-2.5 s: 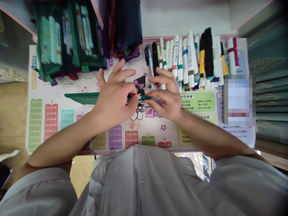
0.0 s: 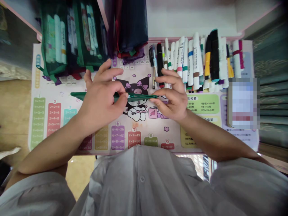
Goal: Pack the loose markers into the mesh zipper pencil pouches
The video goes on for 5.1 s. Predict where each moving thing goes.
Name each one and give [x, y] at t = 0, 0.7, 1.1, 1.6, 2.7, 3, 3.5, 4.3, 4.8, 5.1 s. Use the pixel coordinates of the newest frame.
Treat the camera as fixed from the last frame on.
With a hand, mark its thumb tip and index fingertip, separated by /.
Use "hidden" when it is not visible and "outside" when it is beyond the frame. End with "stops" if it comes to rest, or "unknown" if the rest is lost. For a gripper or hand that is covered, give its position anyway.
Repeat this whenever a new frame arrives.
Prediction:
left hand: [125, 93]/[123, 101] [120, 92]/[117, 98] [118, 91]/[116, 99] [113, 91]/[113, 97] [106, 90]/[104, 97] [103, 90]/[100, 96] [100, 93]/[96, 95] [95, 91]/[91, 93] [86, 87]/[81, 89] [85, 87]/[80, 89]

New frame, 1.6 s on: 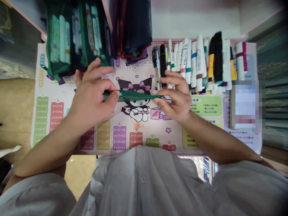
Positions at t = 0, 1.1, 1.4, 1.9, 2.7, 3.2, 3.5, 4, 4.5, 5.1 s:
left hand: [117, 91]/[116, 97] [110, 91]/[107, 97] [107, 90]/[104, 96] [103, 93]/[99, 95] [98, 91]/[94, 93] [90, 87]/[85, 89] [89, 87]/[84, 89] [85, 85]/[83, 87] [81, 84]/[79, 83] [77, 81]/[74, 81]

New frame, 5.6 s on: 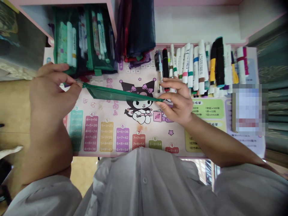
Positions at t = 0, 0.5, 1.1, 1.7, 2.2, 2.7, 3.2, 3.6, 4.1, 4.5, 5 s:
green mesh zipper pouch: [123, 95] [121, 99] [111, 129] [130, 117] [133, 112] [132, 112] [133, 110] [134, 111] [135, 110] [131, 113] [131, 114]
clear pen with blue label: [161, 67] [161, 67] [161, 67] [161, 67] [161, 67] [157, 65] [159, 74] [128, 123] [128, 114] hidden hidden
left hand: [80, 85]/[77, 83] [86, 83]/[81, 81] [112, 119]/[108, 123] [123, 107]/[122, 114] [125, 105]/[123, 114] [124, 104]/[123, 112] [125, 103]/[123, 111] [124, 104]/[123, 111] [124, 105]/[123, 111] [123, 105]/[122, 109] [122, 104]/[121, 110]
right hand: [157, 104]/[157, 101] [159, 102]/[158, 101] [137, 94]/[136, 93] [133, 105]/[139, 102] [156, 76]/[160, 74] [155, 77]/[157, 76] [157, 83]/[159, 85] [137, 114]/[141, 118] [133, 110]/[136, 108] [128, 108]/[130, 108] [156, 77]/[163, 76]

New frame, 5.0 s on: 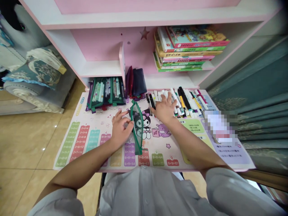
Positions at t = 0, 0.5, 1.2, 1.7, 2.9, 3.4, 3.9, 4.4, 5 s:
black marker: [152, 102] [153, 102] [139, 119] [138, 119] hidden hidden hidden hidden hidden
clear pen with black cap: [148, 100] [148, 100] [148, 100] [148, 100] [149, 102] [148, 104] [148, 104] [146, 107] [138, 120]
right hand: [152, 106]/[156, 106] [152, 107]/[154, 109] [139, 124]/[143, 129] [134, 125]/[138, 126] [151, 109]/[154, 106] [150, 112]/[152, 110] [149, 112]/[149, 113] [149, 118]/[152, 123] [141, 130]/[142, 133]

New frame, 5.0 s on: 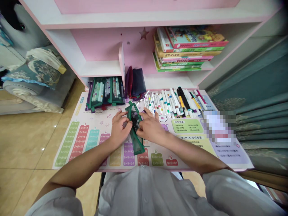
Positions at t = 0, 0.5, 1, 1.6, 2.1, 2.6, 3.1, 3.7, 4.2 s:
slim white marker: [146, 96] [146, 96] [146, 96] [144, 96] [144, 99] [144, 103] [137, 118] [131, 120] [131, 121]
right hand: [140, 130]/[141, 132] [135, 130]/[136, 131] [142, 109]/[144, 112] [138, 102]/[143, 101] [138, 103]/[144, 99] [147, 107]/[149, 109] [145, 128]/[149, 132] [133, 128]/[134, 128] [144, 109]/[146, 113]

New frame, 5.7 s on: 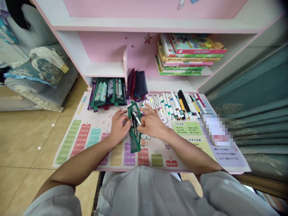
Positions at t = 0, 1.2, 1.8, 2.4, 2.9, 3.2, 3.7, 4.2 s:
white marker with printed barrel: [146, 101] [146, 101] [145, 102] [150, 104] [137, 119] [134, 121] [137, 119] [137, 120]
right hand: [140, 127]/[144, 130] [143, 108]/[144, 109] [142, 107]/[145, 105] [149, 114]/[151, 119] [139, 130]/[142, 134] [135, 129]/[137, 131] [140, 115]/[142, 118] [146, 112]/[149, 112]

